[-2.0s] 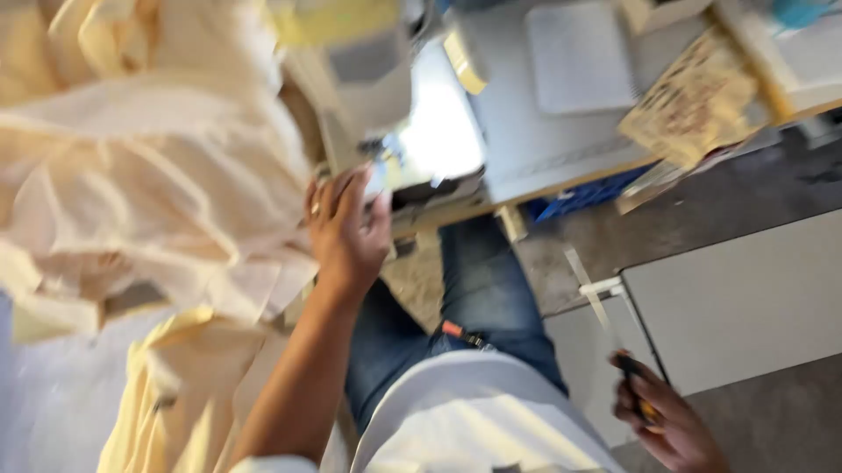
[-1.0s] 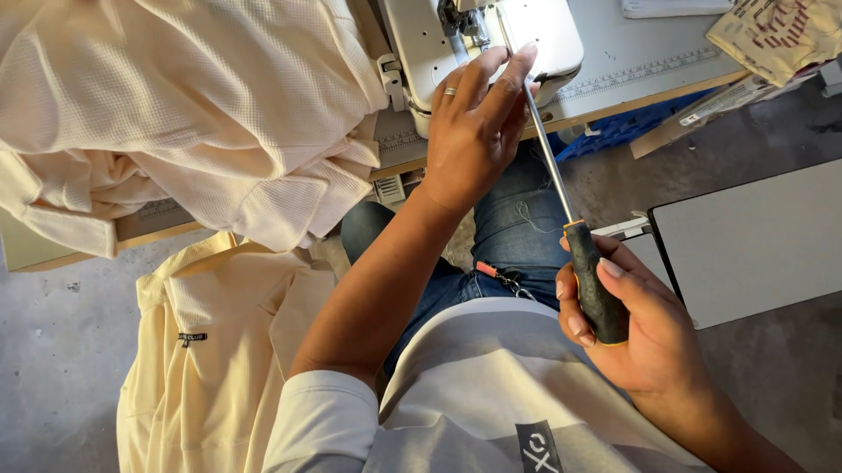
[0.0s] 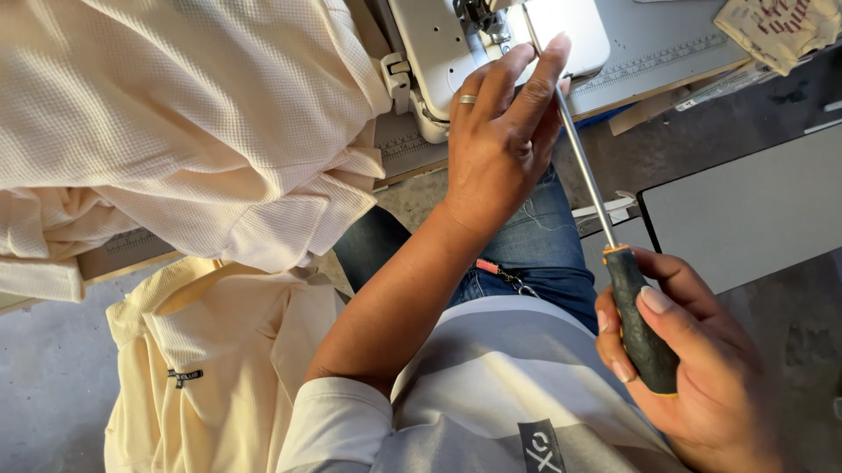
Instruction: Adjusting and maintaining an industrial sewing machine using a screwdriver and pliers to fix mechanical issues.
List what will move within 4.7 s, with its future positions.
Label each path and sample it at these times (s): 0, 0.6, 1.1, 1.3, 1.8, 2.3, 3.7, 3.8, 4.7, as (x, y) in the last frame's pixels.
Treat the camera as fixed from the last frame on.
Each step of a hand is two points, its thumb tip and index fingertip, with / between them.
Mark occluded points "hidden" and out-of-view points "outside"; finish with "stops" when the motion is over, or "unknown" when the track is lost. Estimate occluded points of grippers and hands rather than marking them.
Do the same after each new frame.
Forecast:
black and orange screwdriver: (605, 226) (616, 229) (606, 229) (624, 233) (607, 38) (585, 8) stops
red-handled pliers: hidden hidden hidden hidden hidden hidden outside outside (516, 123)
left hand: (561, 88)/(560, 48) (568, 91)/(563, 48) (561, 85)/(550, 37) (553, 100)/(548, 32) (491, 95)/(487, 88) (479, 120)/(481, 100) (484, 111)/(486, 95) (483, 111)/(487, 94) (556, 82)/(524, 82)
right hand: (648, 294)/(618, 262) (617, 294)/(647, 250) (617, 312)/(613, 269) (643, 311)/(643, 275) (623, 86)/(636, 43) outside outside outside (520, 149)/(494, 127)

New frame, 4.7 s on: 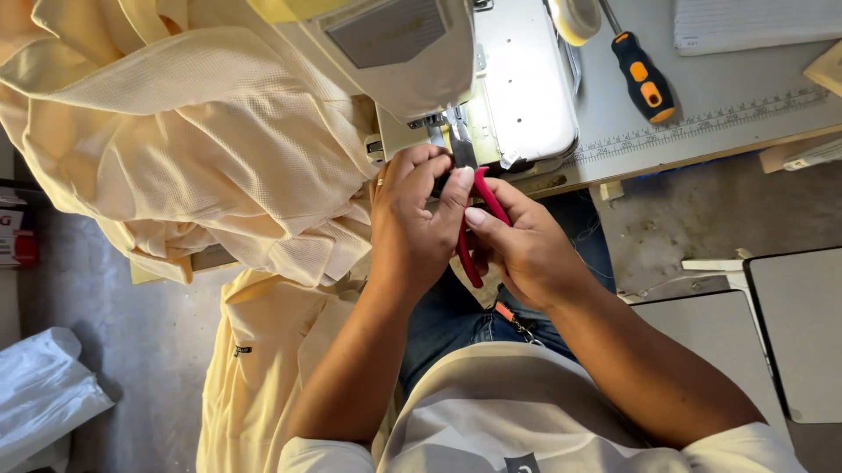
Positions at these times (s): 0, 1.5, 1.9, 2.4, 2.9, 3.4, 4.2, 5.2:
red-handled pliers: (474, 191) (462, 182) (462, 181) (461, 178) (454, 165) (443, 180) (445, 177) (451, 179)
left hand: (467, 170)/(452, 164) (452, 136)/(445, 156) (451, 135)/(445, 152) (445, 136)/(446, 142) (432, 129)/(445, 165) (445, 141)/(448, 152) (448, 126)/(447, 154) (446, 129)/(442, 149)
right hand: (470, 216)/(458, 192) (451, 191)/(440, 177) (447, 195)/(441, 161) (452, 200)/(441, 152) (454, 158)/(427, 140) (437, 207)/(426, 154) (439, 193)/(425, 147) (447, 195)/(425, 162)

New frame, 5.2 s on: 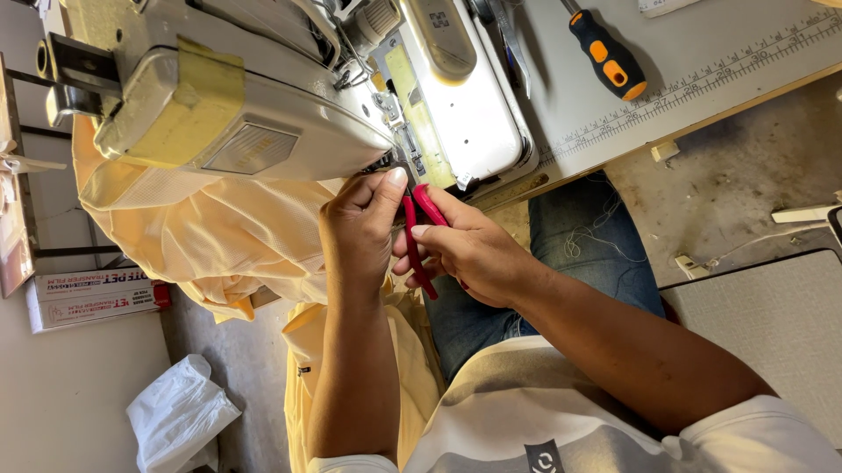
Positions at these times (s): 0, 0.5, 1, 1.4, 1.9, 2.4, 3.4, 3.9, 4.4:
red-handled pliers: (418, 213) (418, 212) (417, 213) (416, 213) (419, 211) (422, 223) (542, 255) outside outside
small metal needle: hidden hidden hidden hidden hidden hidden (432, 210) (452, 217) (471, 210)
left hand: (398, 172)/(401, 189) (398, 175)/(401, 193) (400, 174)/(402, 197) (400, 173)/(404, 192) (402, 174)/(407, 193) (398, 188)/(403, 208) (422, 218)/(432, 216) (447, 238)/(454, 229) (464, 223)/(463, 210)
right hand: (414, 230)/(394, 201) (416, 229)/(396, 204) (416, 231)/(396, 200) (413, 230)/(392, 194) (416, 229)/(394, 201) (426, 247)/(399, 221) (566, 289)/(530, 247) outside (473, 235)/(477, 186)

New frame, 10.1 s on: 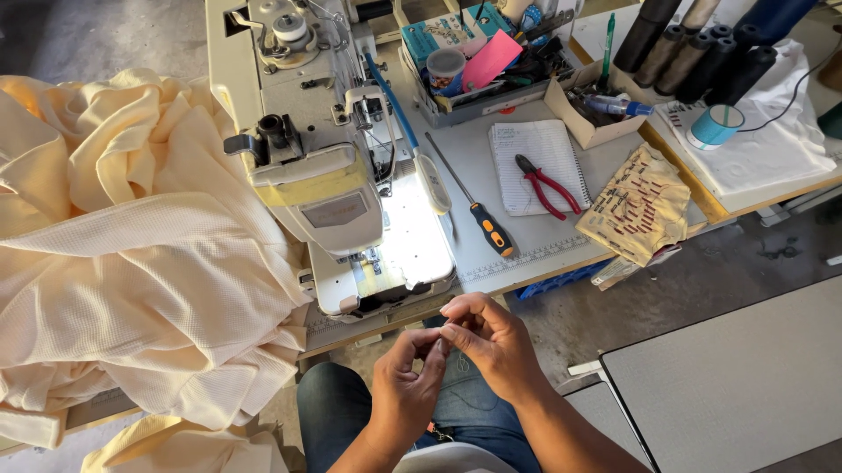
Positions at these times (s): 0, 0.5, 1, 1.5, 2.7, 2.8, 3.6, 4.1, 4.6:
left hand: (445, 345)/(447, 335) (445, 347)/(443, 338) (445, 348)/(443, 337) (443, 347)/(441, 338) (373, 290)/(374, 281) (375, 292)/(374, 281) (374, 292)/(375, 280) (375, 291)/(376, 279) (369, 284)/(376, 280)
right hand: (445, 330)/(447, 319) (444, 330)/(448, 316) (446, 330)/(444, 313) (444, 330)/(444, 313) (418, 216)/(424, 207) (411, 215)/(418, 210) (404, 214)/(409, 211) (405, 213)/(410, 211) (404, 215)/(413, 219)

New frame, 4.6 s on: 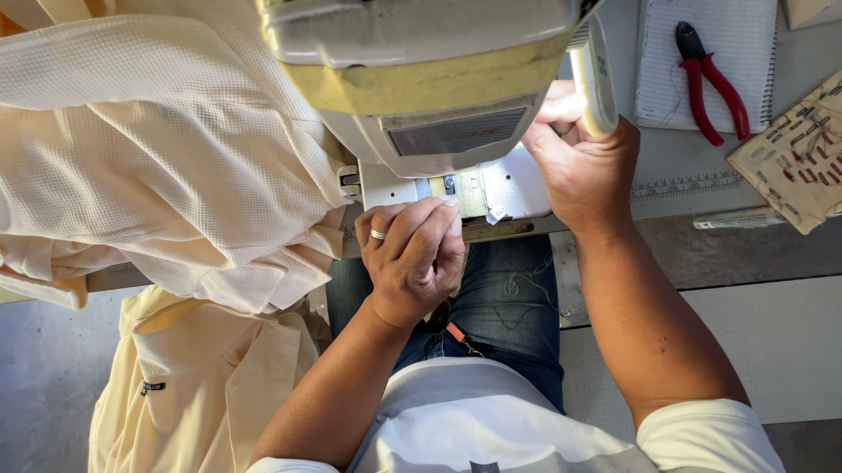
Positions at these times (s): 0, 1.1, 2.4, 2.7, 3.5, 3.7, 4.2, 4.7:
small metal needle: hidden hidden hidden hidden (520, 294) (518, 300) (521, 310) (519, 318)
left hand: (443, 212)/(455, 210) (444, 210)/(456, 209) (451, 222)/(459, 203) (467, 226)/(465, 207) (510, 305)/(514, 298) (505, 307)/(507, 305) (502, 316)/(511, 300) (499, 327)/(502, 314)
right hand: (511, 111)/(529, 123) (517, 120)/(533, 126) (520, 115)/(532, 112) (522, 140)/(539, 135) (521, 299)/(525, 294) (516, 313)/(523, 302) (536, 323)/(530, 317) (537, 334)/(533, 325)

